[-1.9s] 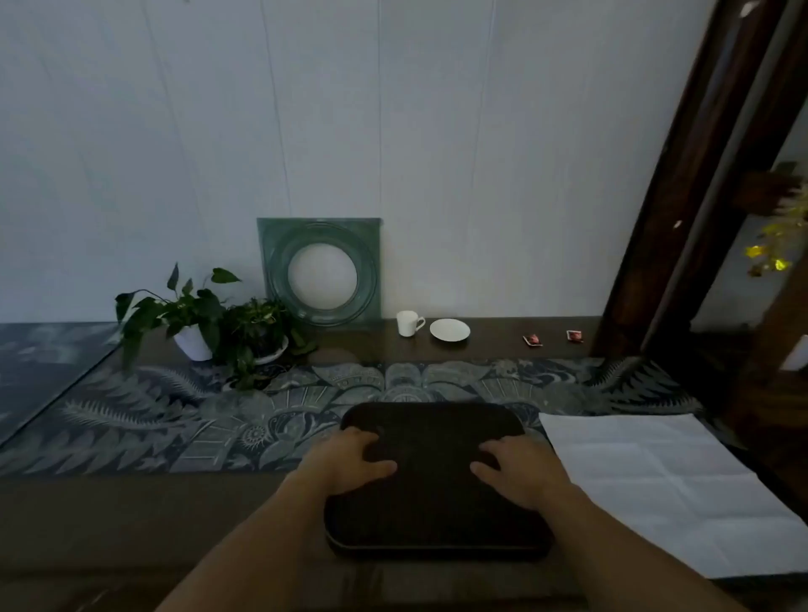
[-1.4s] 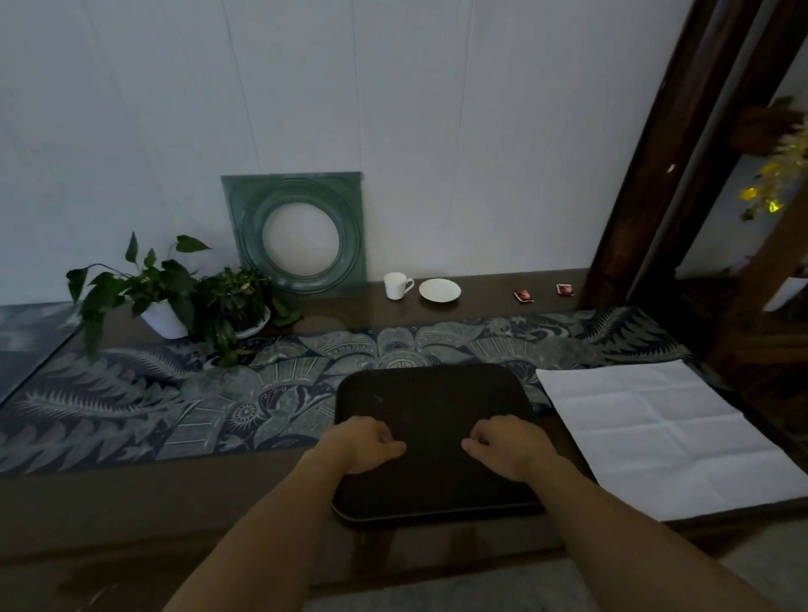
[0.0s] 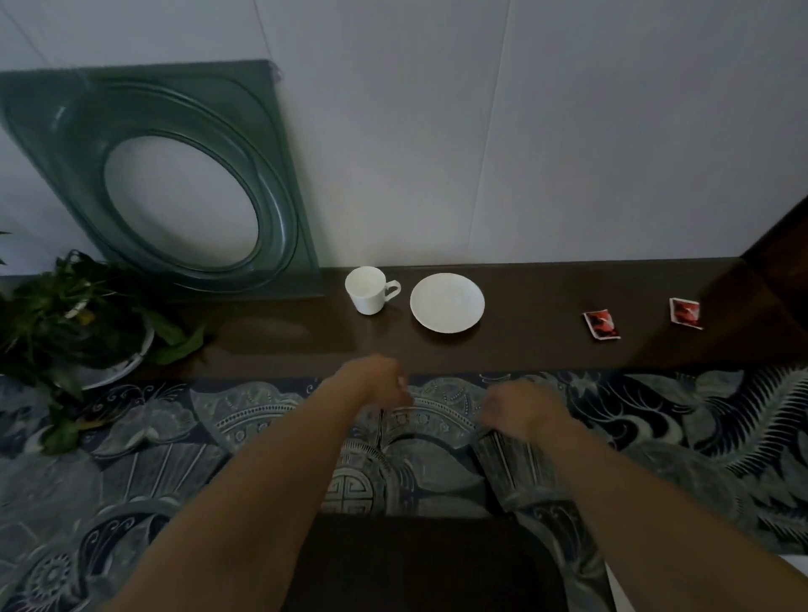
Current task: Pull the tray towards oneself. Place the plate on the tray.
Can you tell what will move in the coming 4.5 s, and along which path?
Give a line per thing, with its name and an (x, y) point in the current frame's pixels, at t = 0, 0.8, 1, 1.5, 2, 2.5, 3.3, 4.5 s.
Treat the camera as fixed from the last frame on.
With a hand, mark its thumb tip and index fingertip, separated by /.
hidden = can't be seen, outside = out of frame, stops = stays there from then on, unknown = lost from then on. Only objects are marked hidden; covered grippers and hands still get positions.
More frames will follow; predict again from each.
white saucer: (447, 303) (450, 303) (454, 305) (443, 349) (381, 474) (324, 592) (328, 597) (331, 596)
left hand: (412, 392)/(402, 384) (426, 334)/(416, 279) (428, 338)/(419, 281) (411, 397)/(396, 317) (332, 562)/(325, 451) outside/(257, 557) outside/(258, 572) (303, 429)/(306, 403)
right hand: (478, 400)/(489, 401) (465, 335)/(483, 286) (469, 340)/(486, 291) (461, 402)/(483, 330) (392, 572)/(418, 455) outside/(357, 575) outside/(358, 577) (401, 429)/(405, 418)

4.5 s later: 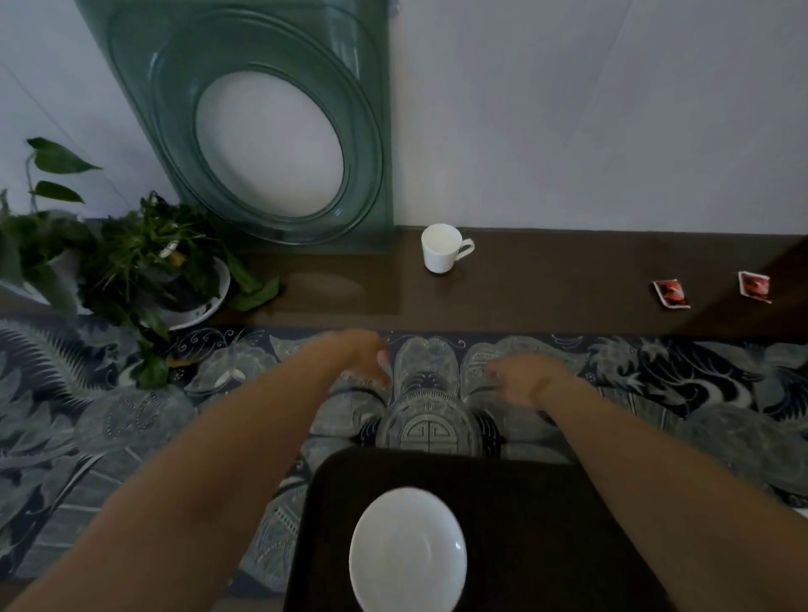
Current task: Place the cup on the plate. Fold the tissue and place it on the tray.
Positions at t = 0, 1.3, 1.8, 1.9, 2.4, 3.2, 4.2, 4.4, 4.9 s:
white cup with handle: (441, 247) (439, 255) (425, 356) (417, 401) (404, 548) (409, 562) stops
left hand: (391, 384)/(387, 360) (432, 276)/(431, 235) (404, 388)/(424, 319) (395, 444)/(415, 367) (376, 580)/(409, 497) (378, 557)/(421, 509) outside outside outside
right hand: (490, 389)/(489, 379) (470, 253)/(466, 252) (460, 376)/(467, 368) (453, 438)/(466, 434) (432, 599)/(442, 584) outside outside outside outside

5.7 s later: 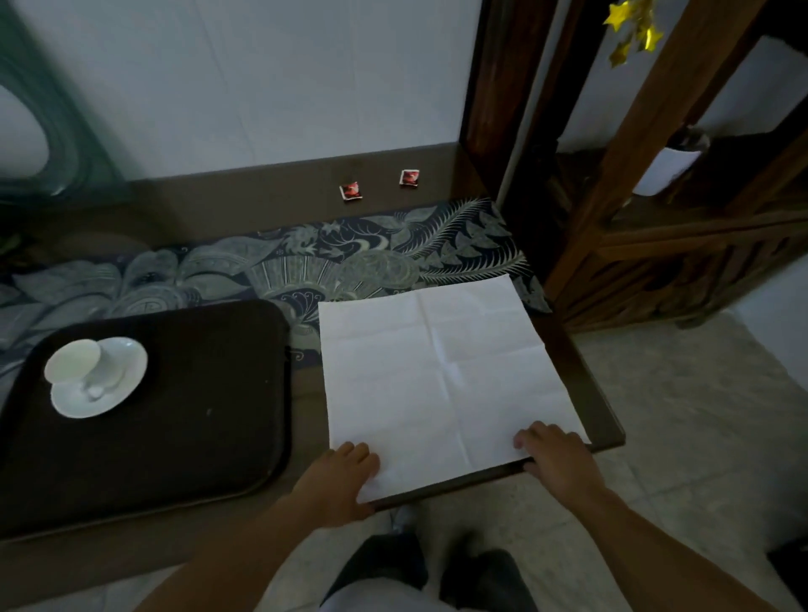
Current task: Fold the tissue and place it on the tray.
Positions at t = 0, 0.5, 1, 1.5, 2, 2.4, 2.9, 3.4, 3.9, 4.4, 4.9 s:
white tissue napkin: (442, 376) (442, 376) (437, 374) (435, 363) (431, 356) (433, 362) (431, 353) (430, 350) (430, 343) (434, 344) (424, 348)
left hand: (374, 505)/(369, 473) (358, 555)/(369, 521) (365, 500)/(369, 495) (340, 369)/(341, 367) (331, 309)/(330, 311) (327, 311)/(326, 311) (385, 317)/(373, 301) (400, 363)/(386, 339) (366, 358)/(345, 341) (339, 356)/(316, 354) (340, 337)/(328, 348)
right hand: (519, 456)/(514, 436) (597, 491)/(578, 473) (564, 433)/(562, 435) (529, 331)/(527, 331) (498, 278)/(496, 279) (497, 284)/(495, 282) (454, 309)/(454, 295) (465, 347)/(476, 319) (499, 339)/(512, 312) (489, 354)/(495, 325) (500, 331)/(504, 301)

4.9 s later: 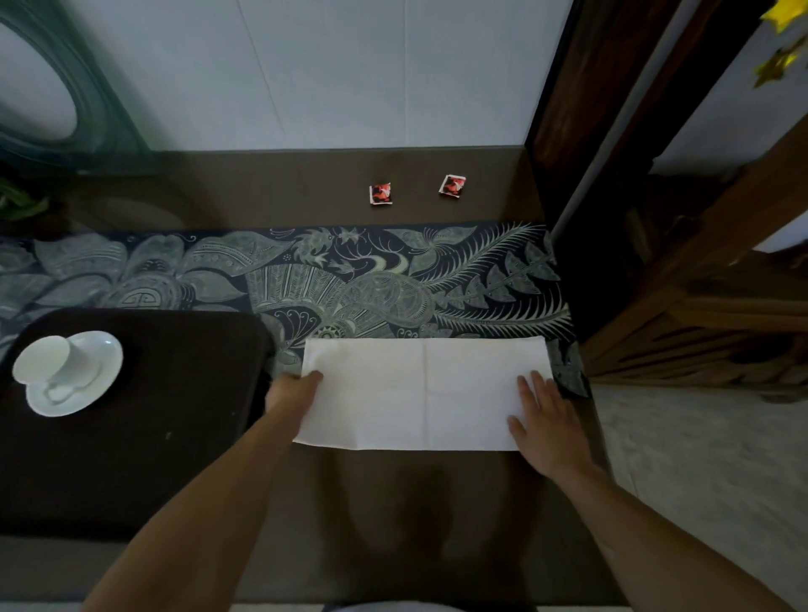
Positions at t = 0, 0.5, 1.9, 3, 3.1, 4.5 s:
white tissue napkin: (425, 392) (474, 392) (487, 391) (491, 391) (490, 390) (497, 394)
left hand: (320, 378)/(308, 386) (440, 361)/(434, 345) (479, 390)/(460, 353) (450, 414)/(433, 374) (454, 408)/(435, 368) (441, 353)/(447, 339)
right hand: (510, 411)/(525, 372) (528, 399)/(537, 366) (488, 384)/(496, 346) (527, 413)/(538, 377) (528, 402)/(537, 370) (537, 353)/(531, 344)

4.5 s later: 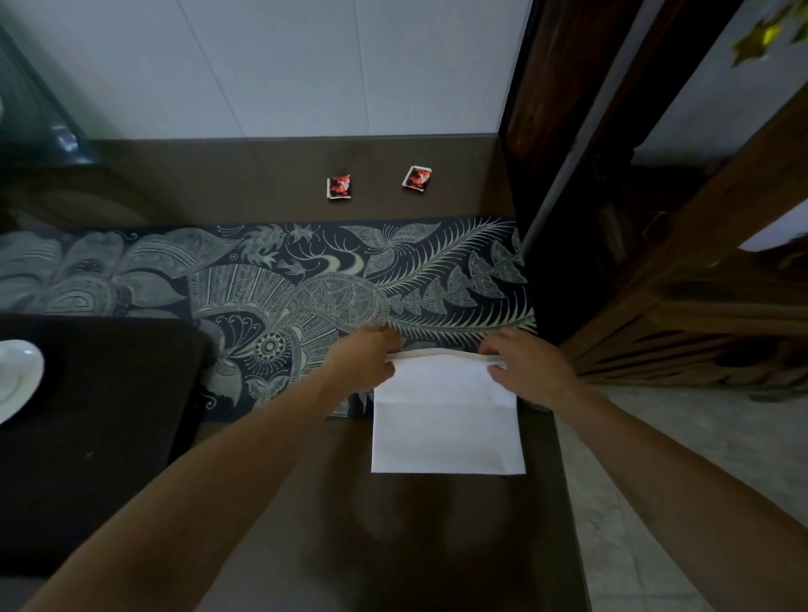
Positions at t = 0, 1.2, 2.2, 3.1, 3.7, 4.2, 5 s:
white tissue napkin: (447, 411) (440, 453) (452, 478) outside outside outside outside
left hand: (388, 365)/(396, 350) (439, 436)/(434, 400) (378, 424)/(374, 405) (92, 453)/(98, 442) outside (11, 472)/(14, 450) (36, 460)/(41, 429)
right hand: (492, 366)/(486, 355) (444, 435)/(451, 397) (504, 436)/(503, 414) (270, 437)/(289, 414) (116, 483)/(132, 445) (130, 487)/(160, 435) (155, 461)/(187, 430)

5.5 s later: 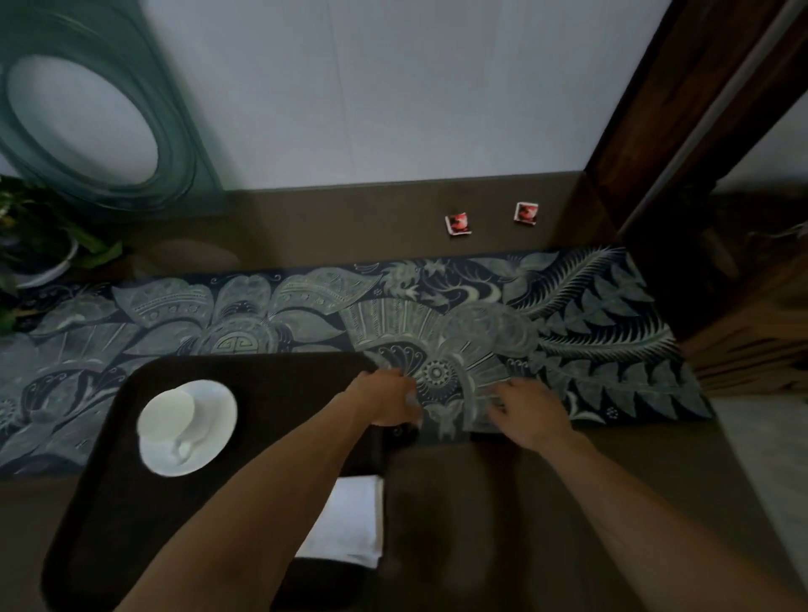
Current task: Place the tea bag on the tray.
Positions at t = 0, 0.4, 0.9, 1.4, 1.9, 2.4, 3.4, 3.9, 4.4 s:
red tea bag packet: (458, 223) (458, 223) (458, 223) (458, 226) (460, 234) (443, 326) (249, 441) (292, 416) (313, 399)
red tea bag packet: (526, 213) (526, 213) (526, 213) (521, 215) (523, 235) (507, 324) (305, 438) (321, 414) (317, 399)
left hand: (419, 411)/(416, 388) (474, 351)/(461, 339) (461, 260)/(452, 251) (461, 229)/(454, 213) (458, 236)/(455, 227) (444, 333)/(445, 321) (249, 438)/(258, 425) (287, 415)/(291, 399) (308, 400)/(306, 379)
right hand: (488, 401)/(490, 389) (544, 341)/(548, 345) (537, 252)/(539, 254) (520, 216)/(529, 204) (528, 235)/(526, 233) (511, 321)/(507, 321) (306, 432)/(307, 429) (323, 405)/(323, 398) (319, 390)/(318, 385)

